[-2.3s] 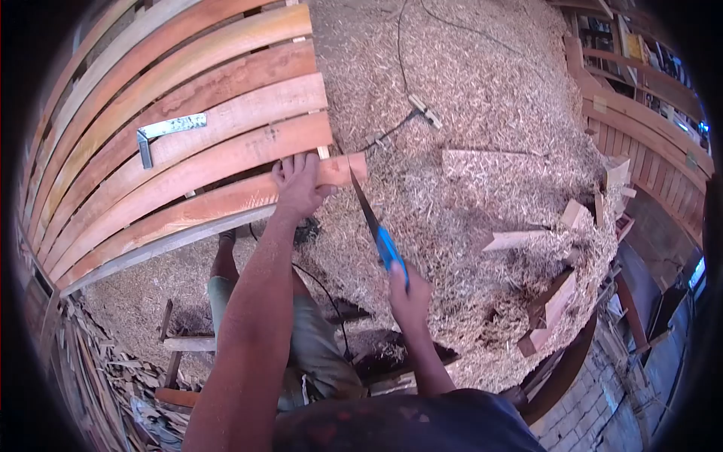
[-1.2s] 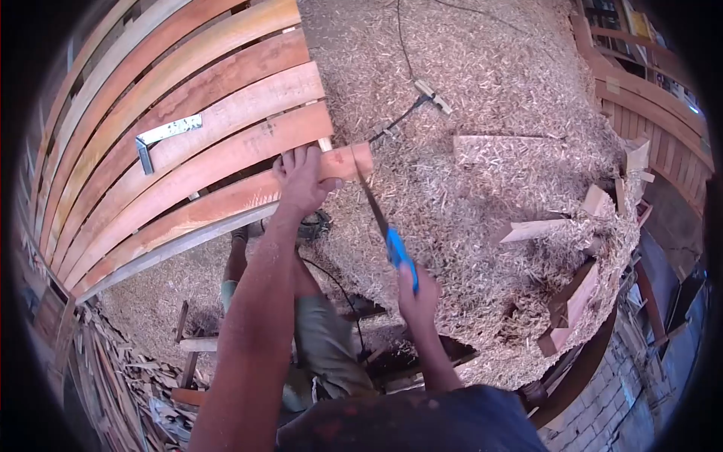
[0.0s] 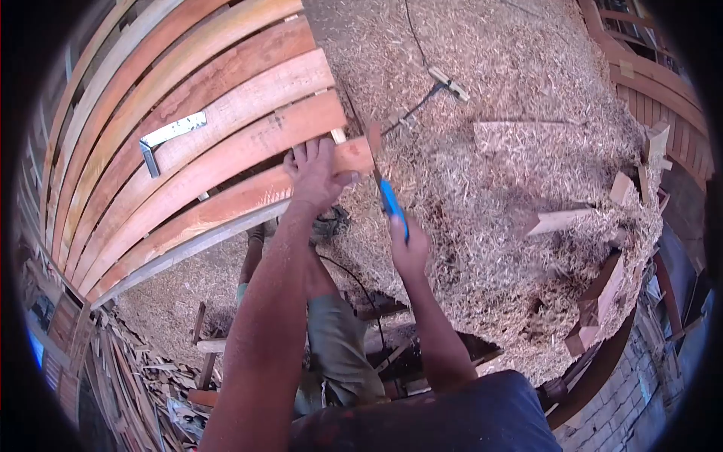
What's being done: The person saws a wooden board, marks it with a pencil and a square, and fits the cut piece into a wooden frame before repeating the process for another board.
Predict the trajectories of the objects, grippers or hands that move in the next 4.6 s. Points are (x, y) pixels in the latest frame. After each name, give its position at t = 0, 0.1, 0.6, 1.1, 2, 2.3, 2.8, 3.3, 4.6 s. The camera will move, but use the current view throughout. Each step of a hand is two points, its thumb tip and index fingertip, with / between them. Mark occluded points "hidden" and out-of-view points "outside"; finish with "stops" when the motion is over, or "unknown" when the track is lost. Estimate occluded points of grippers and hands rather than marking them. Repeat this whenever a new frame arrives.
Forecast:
hand saw with blue handle: (380, 181) (379, 164) (231, 83) stops
orange-brown wooden board: (215, 210) (212, 213) (186, 228) (155, 250) (140, 265) (137, 265) (174, 236) (180, 228) (186, 224)
left hand: (355, 179)/(332, 146) (356, 180)/(333, 145) (352, 172)/(335, 135) (202, 242)/(169, 218) (155, 255)/(146, 247) (149, 252)/(142, 246) (152, 258)/(134, 245) (254, 213)/(231, 177) (255, 191)/(238, 169)
right hand: (395, 221)/(398, 210) (392, 203)/(395, 194) (289, 141)/(253, 112) (357, 153)/(377, 133) (339, 158)/(356, 157) (318, 163)/(333, 162) (300, 181)/(330, 161) (299, 204)/(314, 179) (294, 222)/(287, 198)

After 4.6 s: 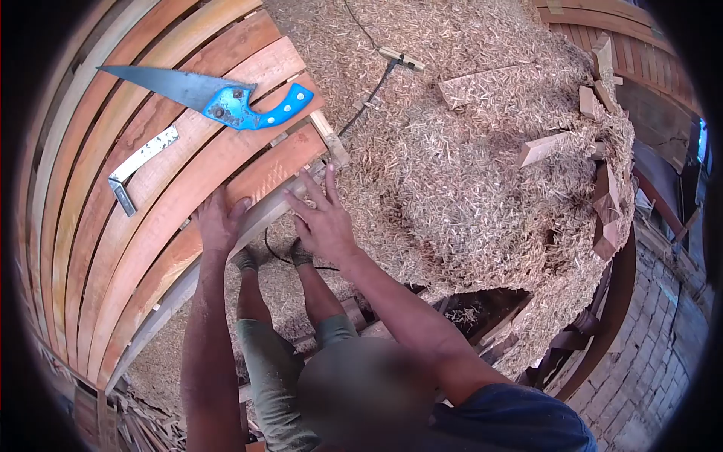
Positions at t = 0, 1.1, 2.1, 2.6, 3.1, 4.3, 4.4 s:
hand saw with blue handle: (206, 95) (206, 95) (206, 95) (206, 95) (201, 88) (137, 105) (137, 105)
orange-brown wooden board: (181, 254) (190, 257) (182, 272) (185, 267) (197, 247) (170, 284) (156, 300)
left hand: (247, 203)/(224, 184) (254, 213)/(218, 186) (178, 301)/(142, 280) (175, 304)/(141, 282) (197, 293)/(155, 258) (162, 290)/(138, 276) (154, 298)/(131, 286)
right hand: (298, 219)/(286, 194) (318, 155)/(328, 141) (249, 221)/(214, 195) (230, 243)/(206, 198) (241, 135)/(240, 101) (325, 114)/(337, 98) (311, 109)/(323, 104)

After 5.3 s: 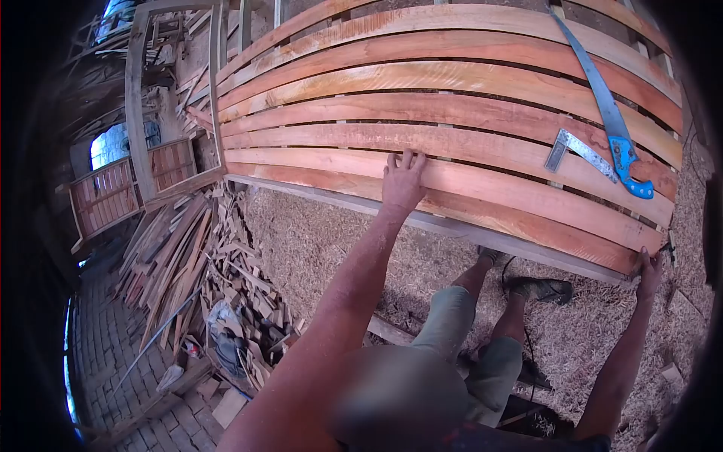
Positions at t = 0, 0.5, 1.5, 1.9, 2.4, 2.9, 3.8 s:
yellow pencil: hidden hidden hidden (671, 273) (666, 261) (663, 258) (671, 276)
pale pink wooden board: (395, 171) (492, 186) (538, 199) (543, 200) (553, 203) (561, 207) (578, 216)
left hand: (418, 187)/(422, 156) (485, 206)/(489, 172) (643, 242)/(650, 226) (642, 240)/(646, 222) (642, 256)/(645, 220) (641, 254)/(645, 220) (643, 260)/(651, 227)

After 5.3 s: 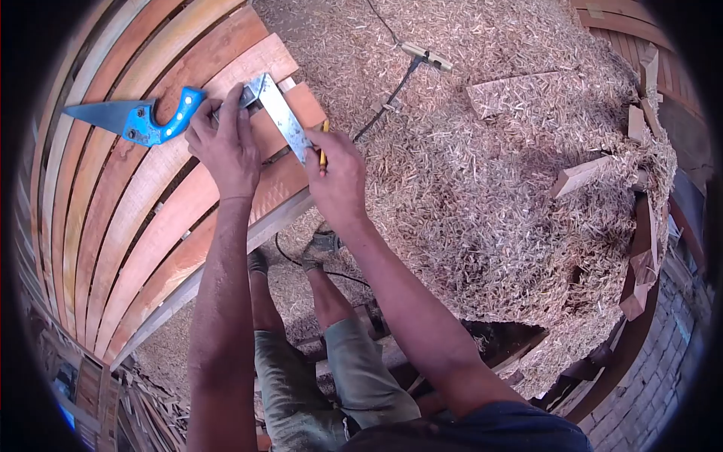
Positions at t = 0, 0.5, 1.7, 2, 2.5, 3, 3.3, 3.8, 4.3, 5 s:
hand saw with blue handle: (128, 120) (128, 120) (128, 120) (128, 120) (128, 120) (128, 120) (128, 120) (128, 120) (129, 117) (437, 128)
metal try square: (276, 106) (280, 120) (285, 117) (289, 121) (290, 122) (279, 124) (125, 196) (81, 234) stops
yellow pencil: (324, 145) (326, 161) (336, 154) (334, 131) (359, 295) hidden hidden hidden hidden hidden
pale pink wooden board: (175, 218) (175, 218) (175, 218) (175, 218) (175, 218) (175, 218) (175, 218) (163, 253) (177, 234) (191, 221)
left hand: (242, 112)/(238, 86) (261, 117)/(248, 99) (259, 117)/(253, 94) (276, 120)/(255, 94) (281, 120)/(253, 92) (252, 119)/(238, 101) (104, 210)/(94, 207) (164, 244)/(139, 219) (180, 238)/(155, 208) (309, 89)/(273, 101)
right hand: (310, 155)/(309, 130) (314, 168)/(312, 142) (324, 159)/(317, 138) (320, 144)/(318, 124) (339, 153)/(322, 137) unknown

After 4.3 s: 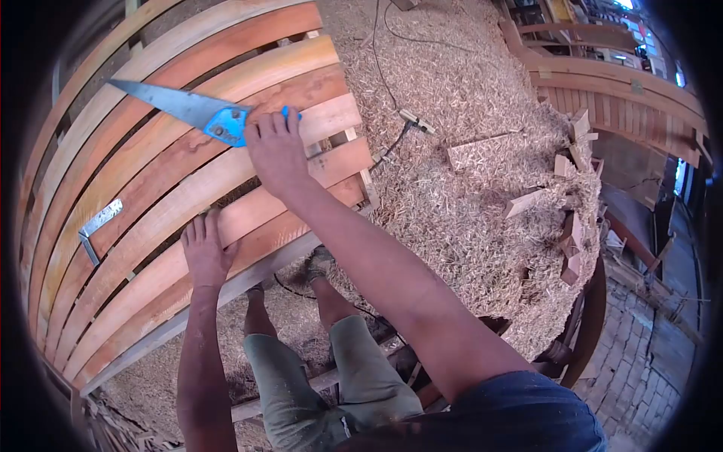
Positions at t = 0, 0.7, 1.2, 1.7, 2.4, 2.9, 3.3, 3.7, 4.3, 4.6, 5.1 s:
hand saw with blue handle: (208, 114) (468, 178) (446, 186) (463, 196) (412, 150) (422, 160) (465, 197) (447, 184) (462, 204) (380, 132) (377, 132)
pale pink wooden board: (198, 245) (223, 232) (223, 239) (221, 239) (213, 242) (215, 245) stops
left hand: (232, 241)/(214, 209) (367, 141)/(330, 142) (372, 142)/(341, 155) (371, 144)/(343, 153) (368, 158)/(341, 153) (367, 162)/(342, 153) (368, 165)/(343, 151) (369, 166)/(344, 152) (367, 168)/(343, 154) stops
right hand: (257, 143)/(254, 129) (484, 223)/(484, 197) (473, 221)/(465, 204) (485, 226)/(476, 215) (438, 173)/(430, 176) (449, 185)/(440, 184) (486, 226)/(476, 221) (468, 206)/(459, 207) (483, 235)/(473, 230) (399, 141)/(397, 155) (396, 143)/(396, 155)

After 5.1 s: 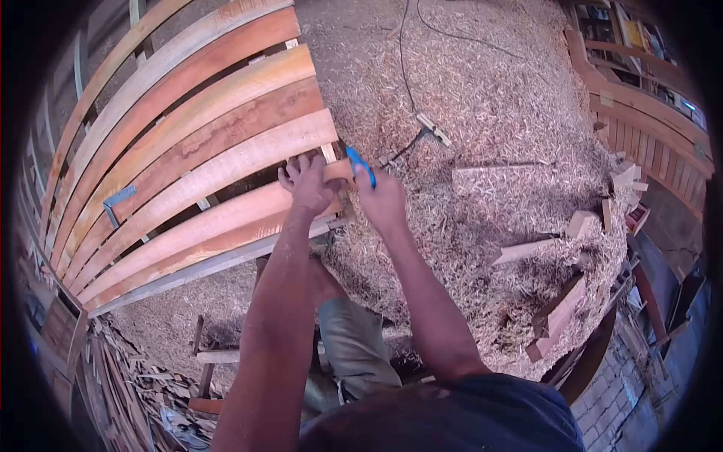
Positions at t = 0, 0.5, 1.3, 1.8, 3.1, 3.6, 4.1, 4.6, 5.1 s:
hand saw with blue handle: (350, 154) (354, 162) (401, 266) (399, 268) (359, 173) (361, 174) (367, 179) (253, 87) (261, 78)
pale pink wooden board: (207, 225) (207, 225) (212, 222) (212, 221) (214, 222) (217, 221) (216, 220) (175, 243) (150, 256)
left hand: (343, 189)/(324, 164) (343, 186)/(322, 163) (344, 189)/(320, 157) (344, 189)/(322, 162) (343, 192)/(322, 164) (342, 193)/(322, 168) (341, 189)/(323, 164) (330, 193)/(306, 154) (172, 258)/(157, 233)
right hand: (361, 171)/(366, 180) (364, 183)/(369, 188) (419, 295)/(417, 290) (415, 298)/(414, 289) (373, 213)/(375, 207) (371, 211)/(374, 205) (377, 215)/(376, 208) (270, 144)/(244, 123) (335, 176)/(366, 158)

